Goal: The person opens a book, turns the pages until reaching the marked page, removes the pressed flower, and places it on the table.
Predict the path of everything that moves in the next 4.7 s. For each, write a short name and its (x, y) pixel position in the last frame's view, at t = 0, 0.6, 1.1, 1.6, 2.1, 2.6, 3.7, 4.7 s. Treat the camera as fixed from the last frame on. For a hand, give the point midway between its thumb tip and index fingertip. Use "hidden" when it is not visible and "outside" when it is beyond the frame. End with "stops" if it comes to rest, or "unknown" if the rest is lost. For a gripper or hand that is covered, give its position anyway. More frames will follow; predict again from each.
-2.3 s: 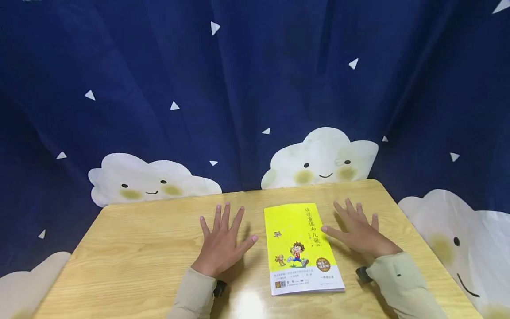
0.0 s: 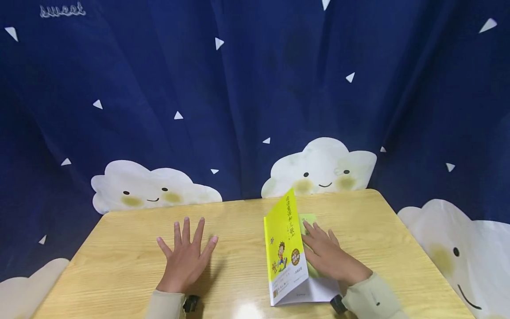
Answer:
children's book with yellow cover: (297, 255) (291, 255) (273, 255) (272, 256) (270, 257) (272, 258) stops
left hand: (212, 228) (202, 225) (200, 224) (202, 225) (218, 230) (251, 252) unknown
right hand: (297, 237) (270, 250) (260, 256) unknown

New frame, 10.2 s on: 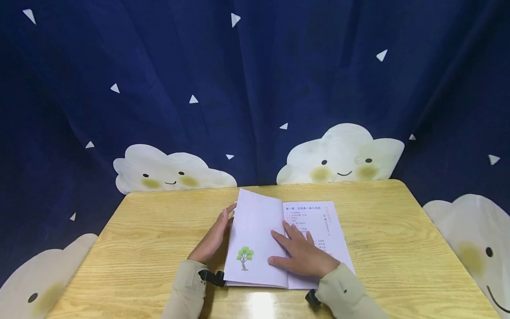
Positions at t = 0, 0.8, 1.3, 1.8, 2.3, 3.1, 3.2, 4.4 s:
left hand: (233, 207) (250, 222) (253, 231) (259, 240) (260, 241) unknown
right hand: (273, 245) (271, 248) (271, 249) (271, 249) (288, 235) (317, 222) stops

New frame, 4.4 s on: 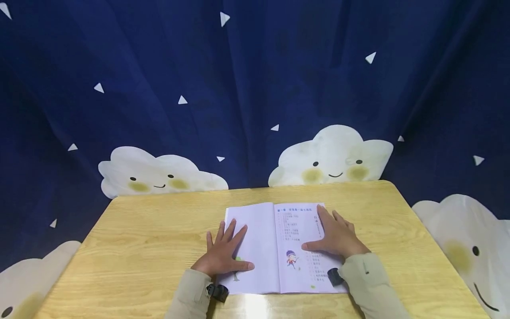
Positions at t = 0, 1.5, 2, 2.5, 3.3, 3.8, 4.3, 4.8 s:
right hand: (312, 225) (309, 221) (310, 214) (318, 207) (323, 209) (321, 208) (293, 229) (274, 247)

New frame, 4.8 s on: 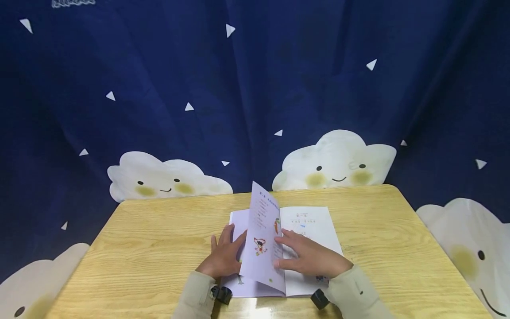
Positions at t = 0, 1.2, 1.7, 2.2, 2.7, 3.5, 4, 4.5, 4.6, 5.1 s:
left hand: (252, 248) (232, 217) (231, 215) (227, 215) (249, 231) (257, 246) stops
right hand: (278, 249) (269, 255) (267, 257) (266, 262) (266, 264) unknown

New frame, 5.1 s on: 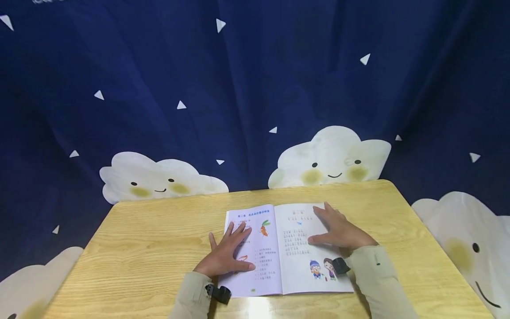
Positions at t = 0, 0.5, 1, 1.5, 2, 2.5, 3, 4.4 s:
right hand: (313, 223) (312, 225) (312, 228) (312, 227) (312, 226) (309, 223) (310, 214) (321, 208)

